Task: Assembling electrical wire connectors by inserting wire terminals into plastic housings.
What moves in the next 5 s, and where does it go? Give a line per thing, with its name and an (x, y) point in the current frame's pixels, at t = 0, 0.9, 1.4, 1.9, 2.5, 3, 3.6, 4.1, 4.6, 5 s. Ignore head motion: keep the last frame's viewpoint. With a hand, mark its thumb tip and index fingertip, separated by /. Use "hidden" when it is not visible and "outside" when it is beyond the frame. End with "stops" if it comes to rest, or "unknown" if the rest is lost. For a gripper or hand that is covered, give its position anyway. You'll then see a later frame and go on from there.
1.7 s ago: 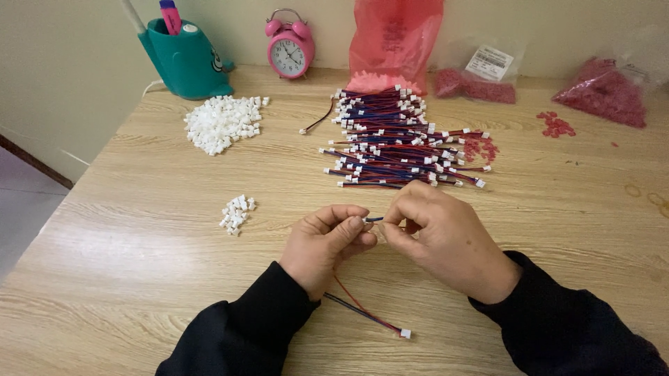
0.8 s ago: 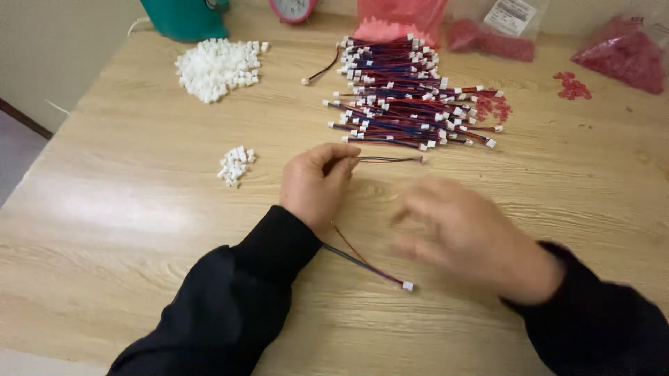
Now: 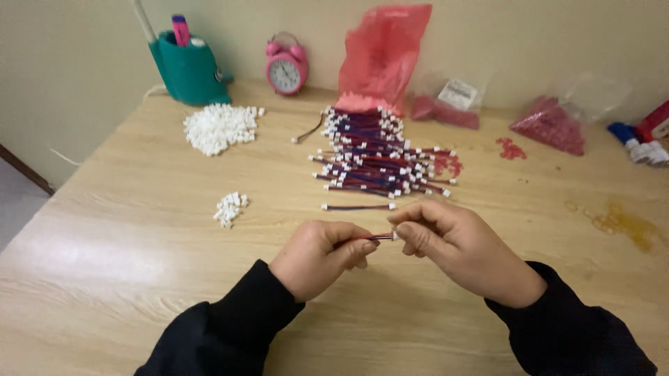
red and blue wire cable with white connectors: (378, 237) (386, 221) (370, 217) (366, 233) (366, 223) (365, 222) (363, 221) (363, 222) (357, 232) (356, 239)
left hand: (371, 245)/(376, 253) (379, 227)/(382, 226) (329, 228)/(332, 229) (360, 236)/(363, 234) (354, 224)/(354, 221) (353, 221)/(355, 223) (355, 223)/(354, 223) (349, 221)/(353, 221) (347, 226)/(352, 225) (319, 222)/(317, 210)
right hand: (402, 229)/(391, 222) (394, 227)/(384, 218) (410, 211)/(404, 199) (370, 230)/(370, 233) (380, 225)/(378, 229) (380, 228)/(376, 230) (376, 228)/(371, 230) (377, 225)/(371, 224) (368, 234)/(364, 237) (361, 235)/(361, 243)

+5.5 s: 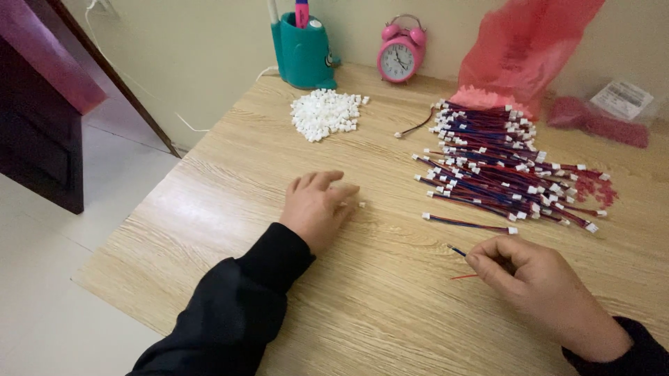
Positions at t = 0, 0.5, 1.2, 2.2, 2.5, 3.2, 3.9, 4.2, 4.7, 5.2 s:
red and blue wire cable with white connectors: (467, 262) (466, 268) (473, 271) (501, 272) (501, 270) (502, 272) (493, 269) (492, 266) (489, 264) (491, 256)
left hand: (354, 206)/(356, 191) (366, 202)/(364, 212) (374, 202)/(373, 206) (471, 259)/(472, 240) (472, 259)/(471, 239) (474, 264)/(471, 243) (474, 261)/(472, 244) (471, 258)/(470, 242) (475, 259)/(472, 245) (467, 248)/(461, 232)
right hand: (475, 261)/(472, 268) (473, 266)/(469, 274) (475, 270)/(467, 265) (506, 271)/(504, 277) (508, 272)/(507, 278) (510, 275)/(517, 281) (502, 275)/(508, 281) (502, 271)/(502, 279) (494, 267)/(497, 273) (499, 263)/(493, 256)

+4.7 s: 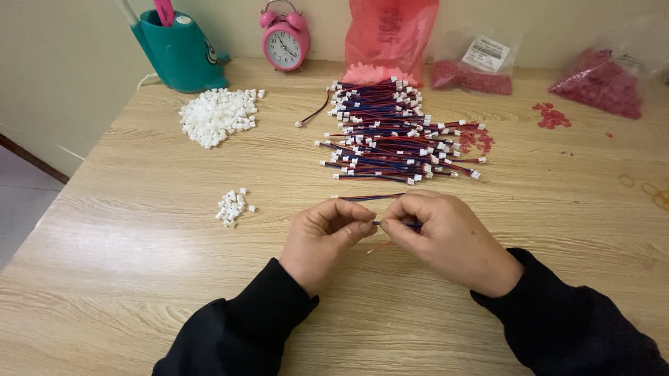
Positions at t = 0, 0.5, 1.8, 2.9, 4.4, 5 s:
red and blue wire cable with white connectors: (383, 226) (381, 217) (380, 215) (379, 218) (391, 213) (404, 231)
left hand: (374, 224)/(369, 211) (363, 215)/(358, 202) (364, 216)/(359, 204) (368, 219)/(361, 208) (261, 206)/(260, 188) (256, 175)/(261, 172)
right hand: (384, 227)/(388, 232) (382, 222)/(378, 218) (383, 221)/(387, 222) (378, 222)/(385, 227) (382, 218)/(379, 210) (345, 169)/(340, 159)

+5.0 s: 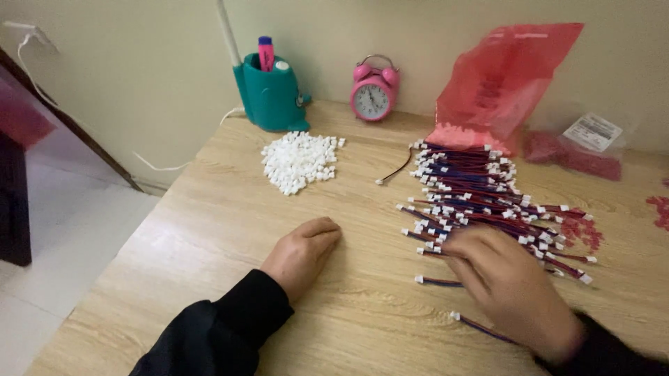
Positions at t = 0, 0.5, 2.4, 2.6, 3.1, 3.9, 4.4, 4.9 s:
red and blue wire cable with white connectors: (488, 331) (488, 331) (488, 331) (517, 346) outside stops
single white connector housing: (455, 315) (455, 315) (455, 315) (470, 328) outside outside outside hidden
pile of red and blue wire cables: (478, 203) (478, 203) (485, 222) (485, 238) (476, 279) (480, 319) (462, 315) (477, 332)
pile of small red plastic clips: (581, 231) (581, 231) (581, 231) (581, 231) (581, 231) (589, 239) (601, 242) (599, 227)
left hand: (339, 240)/(343, 235) (373, 193)/(378, 191) (489, 184)/(469, 153) (485, 202)/(472, 172) (472, 240)/(462, 205) (563, 298)/(545, 266) (511, 269)/(507, 256) (524, 308)/(526, 290)
right hand: (448, 261)/(441, 247) (399, 192)/(403, 190) outside outside/(524, 364) outside/(602, 343) (618, 296)/(613, 280) (594, 292)/(593, 280) (569, 275)/(570, 267)

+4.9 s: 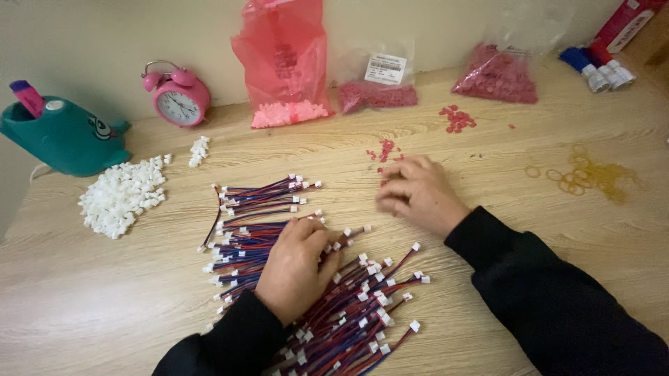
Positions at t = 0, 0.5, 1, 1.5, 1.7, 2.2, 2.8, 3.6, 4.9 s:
pile of red and blue wire cables: (319, 288) (312, 278) (310, 287) (285, 211) (280, 206) stops
pile of small red plastic clips: (387, 157) (381, 164) (379, 174) (379, 174) (379, 174) (375, 158) (401, 189) (438, 232) (442, 254)
left hand: (339, 253)/(338, 237) (267, 197)/(239, 177) (311, 355)/(289, 260) (273, 236)/(266, 192) (268, 239)/(265, 218) (306, 289)/(304, 272) (304, 288)/(303, 270) (304, 286)/(304, 268) (299, 284)/(305, 270)
right hand: (379, 206)/(380, 198) (371, 218)/(376, 165) (367, 357)/(345, 276) (300, 278)/(294, 231) (353, 225)/(346, 208) (360, 171)/(367, 145) (389, 199)/(386, 195) (421, 206)/(420, 206) (459, 251)/(440, 242)

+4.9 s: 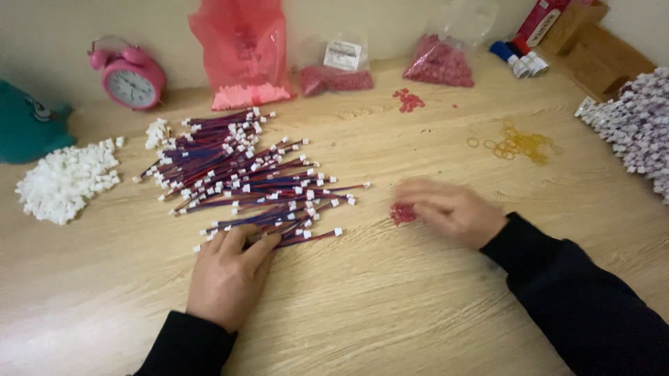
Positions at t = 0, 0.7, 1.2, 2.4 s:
left hand: (273, 250)/(277, 236) (262, 247)/(252, 251) (253, 242)/(247, 240) (312, 257)/(314, 251)
right hand: (418, 205)/(401, 200) (422, 220)/(428, 217) (439, 216)/(440, 208) (412, 229)/(411, 221)

